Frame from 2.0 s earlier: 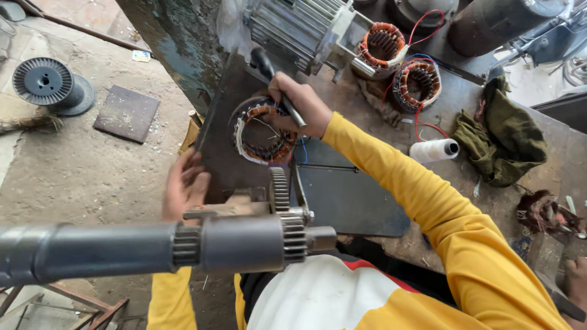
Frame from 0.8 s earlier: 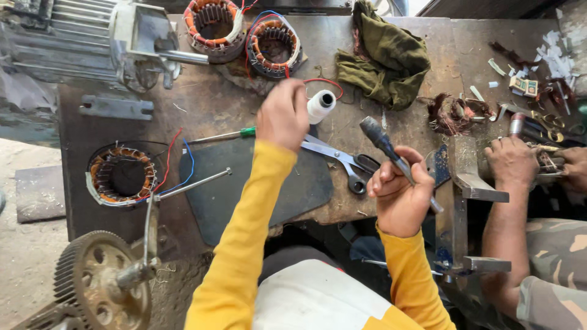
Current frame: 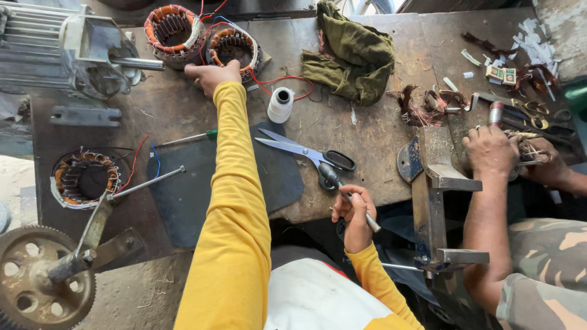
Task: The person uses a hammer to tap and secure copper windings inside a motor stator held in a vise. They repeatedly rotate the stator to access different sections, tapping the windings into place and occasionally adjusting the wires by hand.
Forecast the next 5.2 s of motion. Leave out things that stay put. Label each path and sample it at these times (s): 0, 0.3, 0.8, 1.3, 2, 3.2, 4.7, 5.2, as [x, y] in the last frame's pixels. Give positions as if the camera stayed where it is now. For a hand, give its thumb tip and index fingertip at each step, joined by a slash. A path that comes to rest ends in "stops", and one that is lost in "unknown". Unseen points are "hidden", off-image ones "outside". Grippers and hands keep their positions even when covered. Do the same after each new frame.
small copper-wound motor stator: [233, 52] [232, 37] [227, 9] [230, 151] [233, 205] [216, 196] [219, 188] [220, 187]
metal hammer tool with dark head: [347, 195] [349, 194] [351, 194] [360, 198] [299, 224] [248, 215] [255, 202] [255, 196]
left hand: [235, 64]/[194, 68] [238, 47]/[206, 66] [218, 10]/[183, 35] [212, 164]/[195, 146] [225, 202]/[212, 178] [243, 221]/[194, 181] [238, 216]/[205, 166] [240, 218]/[207, 166]
right hand: [356, 194]/[344, 189] [358, 194]/[346, 190] [361, 196]/[349, 191] [373, 200]/[363, 184] [302, 216]/[297, 214] [247, 212]/[247, 210] [253, 202]/[254, 202] [248, 200]/[254, 200]

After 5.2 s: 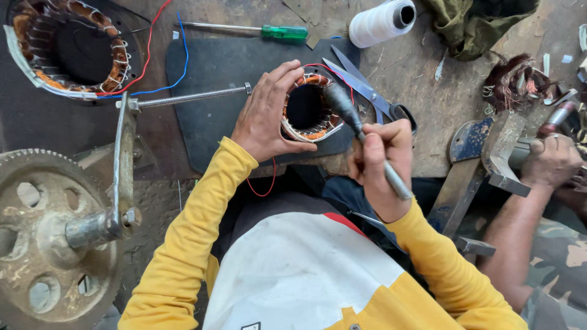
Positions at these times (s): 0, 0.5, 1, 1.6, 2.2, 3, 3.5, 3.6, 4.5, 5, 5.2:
small copper-wound motor stator: [309, 108] [307, 110] [297, 105] [288, 103] [282, 96] [287, 103] [298, 113] [296, 115] [286, 110] stops
metal hammer tool with dark head: [366, 139] [409, 132] [336, 153] [344, 146] [325, 145] [394, 122] [363, 156] [334, 167] [357, 131] [322, 160] [313, 165]
left hand: [314, 150]/[301, 72] [313, 147]/[290, 70] [304, 147]/[280, 69] [310, 137]/[262, 74] [315, 127]/[250, 84] [279, 143]/[282, 53] [300, 162]/[278, 76] [301, 158]/[273, 79] [304, 157]/[253, 85] [301, 150]/[254, 84] [302, 151]/[255, 85]
right hand: [361, 144]/[358, 142] [424, 129]/[417, 128] [365, 146]/[368, 142] [334, 143]/[337, 138] [339, 142]/[339, 138] [411, 114]/[405, 115] [383, 161]/[383, 153] [339, 157]/[337, 154] [354, 130]/[356, 128] [323, 162]/[323, 158] [324, 163]/[324, 160]

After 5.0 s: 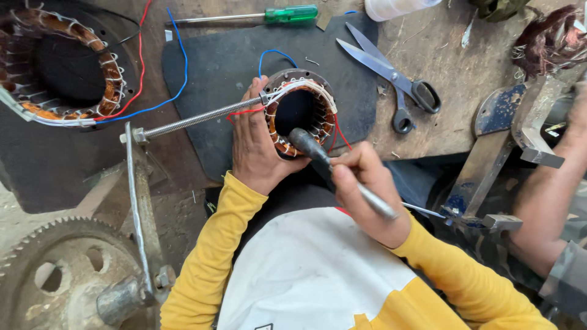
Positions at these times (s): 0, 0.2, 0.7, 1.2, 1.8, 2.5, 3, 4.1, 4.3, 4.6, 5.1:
small copper-wound motor stator: [298, 113] [297, 115] [304, 115] [302, 113] [295, 109] [297, 111] [296, 106] [332, 125] [320, 117] [297, 104] [310, 103]
metal hammer tool with dark head: [340, 172] [331, 177] [349, 169] [430, 163] [390, 145] [329, 170] [342, 170] [466, 169] [458, 169] [421, 171] [391, 155]
left hand: [313, 153]/[257, 89] [314, 154]/[258, 91] [320, 157]/[261, 80] [286, 190]/[275, 115] [295, 160]/[254, 76] [314, 145]/[256, 98] [312, 140]/[254, 95] [321, 132]/[328, 114] [271, 104]/[302, 99] [272, 104]/[250, 80] [315, 147]/[276, 64]
right hand: [342, 175]/[342, 169] [344, 175]/[343, 171] [348, 171]/[351, 163] [442, 157]/[436, 151] [391, 141]/[383, 138] [341, 170]/[339, 166] [344, 168]/[344, 163] [488, 170]/[474, 163] [477, 173]/[468, 162] [433, 173]/[431, 158] [393, 150]/[386, 140]

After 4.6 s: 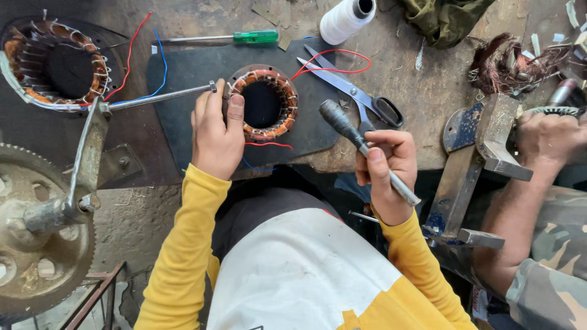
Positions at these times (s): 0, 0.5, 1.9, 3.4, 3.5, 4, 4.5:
small copper-wound motor stator: [262, 103] [269, 98] [262, 104] [262, 112] [259, 113] [261, 114] [258, 110]
metal hammer tool with dark head: [367, 151] [338, 137] [332, 133] [301, 166] [310, 152] [302, 156] [289, 159]
left hand: [237, 100]/[225, 86] [278, 139]/[237, 66] [284, 146]/[234, 78] [285, 147]/[231, 91] [285, 147]/[230, 93] [285, 148]/[227, 96] [286, 140]/[223, 96]
right hand: [375, 150]/[375, 140] [337, 131]/[334, 126] [327, 129]/[327, 131] [299, 168]/[301, 161] [307, 163]/[309, 155] [309, 154]/[312, 148] [293, 165]/[295, 157]

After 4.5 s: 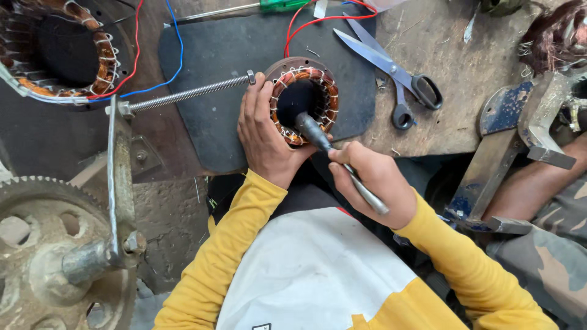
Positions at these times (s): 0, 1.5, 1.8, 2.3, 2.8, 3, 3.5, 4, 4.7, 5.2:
small copper-wound motor stator: [301, 102] [302, 105] [302, 105] [302, 100] [302, 90] [298, 89] [298, 97] stops
metal hammer tool with dark head: [338, 161] [323, 170] [364, 168] [345, 157] [405, 137] [363, 147] [352, 165] [377, 133] [314, 161] [334, 167]
left hand: [327, 134]/[265, 86] [325, 138]/[261, 92] [324, 135]/[259, 91] [281, 142]/[283, 48] [300, 143]/[278, 42] [307, 137]/[276, 53] [325, 127]/[262, 77] [294, 145]/[283, 45] [323, 136]/[254, 83] [310, 151]/[247, 94]
right hand: [343, 169]/[345, 160] [342, 179]/[341, 172] [355, 165]/[354, 160] [349, 155]/[350, 152] [387, 151]/[388, 145] [359, 157]/[360, 156] [355, 175]/[357, 166] [394, 135]/[388, 132] [325, 171]/[326, 163] [341, 165]/[340, 161]

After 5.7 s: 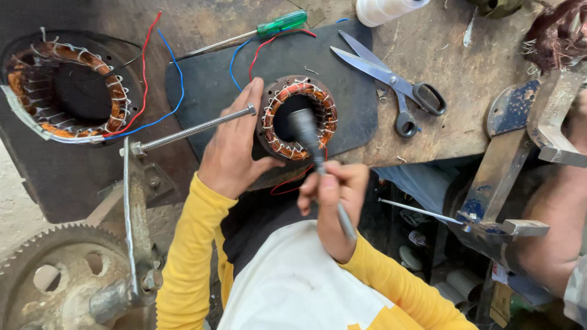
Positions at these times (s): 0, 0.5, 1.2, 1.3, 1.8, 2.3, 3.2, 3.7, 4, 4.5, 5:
small copper-wound motor stator: [297, 118] [308, 115] [320, 144] [314, 140] [311, 134] [325, 144] [277, 142] [282, 127] [281, 125] [281, 122] [287, 110]
metal hammer tool with dark head: [322, 171] [397, 97] [373, 150] [373, 150] [373, 150] [373, 150] [337, 102] [345, 143] [340, 142] [337, 130] [338, 128]
left hand: [280, 166]/[259, 82] [268, 147]/[270, 94] [302, 186]/[299, 158] [276, 179]/[268, 159] [291, 151]/[273, 116] [296, 177]/[283, 120] [274, 183]/[225, 148] [308, 166]/[239, 105] [303, 159]/[238, 101] [295, 161]/[246, 87] [295, 151]/[257, 71]
right hand: [331, 184]/[335, 174] [382, 117]/[376, 105] [363, 134]/[350, 127] [372, 123]/[363, 104] [340, 139]/[351, 95] [334, 152]/[354, 148] [340, 127]/[352, 104] [382, 161]/[332, 139] [375, 159]/[311, 148] [370, 135]/[309, 125] [370, 135]/[308, 124]

